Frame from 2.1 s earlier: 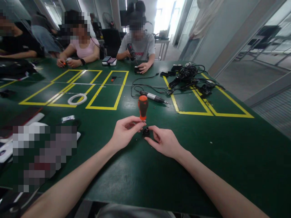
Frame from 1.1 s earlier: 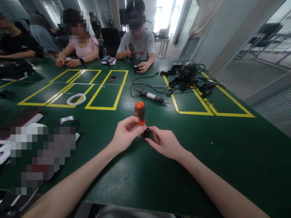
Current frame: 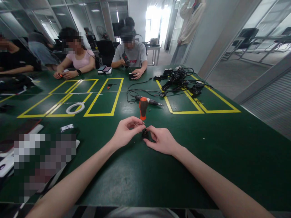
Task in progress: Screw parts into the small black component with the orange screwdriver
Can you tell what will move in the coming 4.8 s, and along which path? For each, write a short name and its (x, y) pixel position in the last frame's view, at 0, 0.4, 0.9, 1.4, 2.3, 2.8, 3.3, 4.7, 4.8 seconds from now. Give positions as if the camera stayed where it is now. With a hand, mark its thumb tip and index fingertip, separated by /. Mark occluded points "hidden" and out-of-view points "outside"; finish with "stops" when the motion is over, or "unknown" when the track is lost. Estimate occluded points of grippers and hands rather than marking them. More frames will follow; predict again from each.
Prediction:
orange and black screwdriver: (143, 110) (143, 109) (144, 109) (141, 111) (137, 115) (140, 112) (137, 113) (143, 115) (142, 115)

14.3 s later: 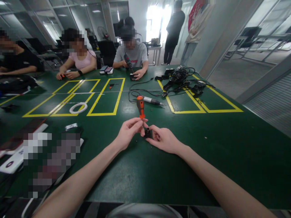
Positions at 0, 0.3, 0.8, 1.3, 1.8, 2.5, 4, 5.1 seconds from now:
orange and black screwdriver: (141, 108) (140, 109) (139, 110) (139, 109) (140, 108) (142, 109) (142, 117) (142, 111)
left hand: (126, 124)/(127, 127) (127, 125)/(127, 126) (128, 126)/(123, 127) (126, 123)/(127, 125) (127, 125)/(124, 126) (126, 124)/(125, 128) (128, 133)/(126, 130) (127, 129)/(121, 126)

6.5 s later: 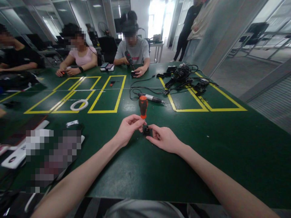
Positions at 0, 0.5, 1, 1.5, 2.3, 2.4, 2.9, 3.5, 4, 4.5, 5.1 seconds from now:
orange and black screwdriver: (143, 108) (143, 108) (140, 106) (139, 108) (142, 108) (143, 109) (141, 109) (143, 108) (144, 109) (140, 110) (127, 106)
left hand: (127, 122)/(124, 125) (127, 124)/(125, 124) (127, 121)/(127, 124) (129, 124)/(125, 124) (127, 124)/(126, 124) (128, 125)/(125, 124) (129, 126)/(126, 124) (128, 123)/(126, 124) (129, 125)/(124, 125) (129, 126)/(122, 123) (121, 117)/(115, 117)

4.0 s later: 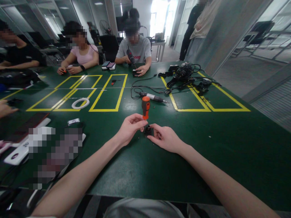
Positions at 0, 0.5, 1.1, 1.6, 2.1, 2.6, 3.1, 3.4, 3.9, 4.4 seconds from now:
orange and black screwdriver: (145, 108) (142, 110) (128, 105) (125, 108) (139, 112) (141, 116) stops
small black component with metal shaft: (151, 131) (150, 131) (150, 131) (156, 128) (164, 124) (163, 119) (159, 118) (162, 122) (204, 118) (253, 125)
small black plastic cover: hidden hidden (148, 132) (153, 129) (159, 149) stops
left hand: (131, 124)/(126, 124) (131, 126)/(123, 122) (123, 116)/(116, 116) (115, 119)/(116, 114) (116, 120)/(120, 119) (117, 125)/(121, 117) stops
right hand: (130, 139)/(130, 135) (130, 139)/(129, 135) (129, 140)/(129, 135) (134, 138)/(134, 134) (139, 126)/(139, 125) (145, 115)/(148, 118) (141, 122)/(141, 117) (138, 129)/(140, 115) (179, 125)/(179, 110) (220, 123)/(242, 103)

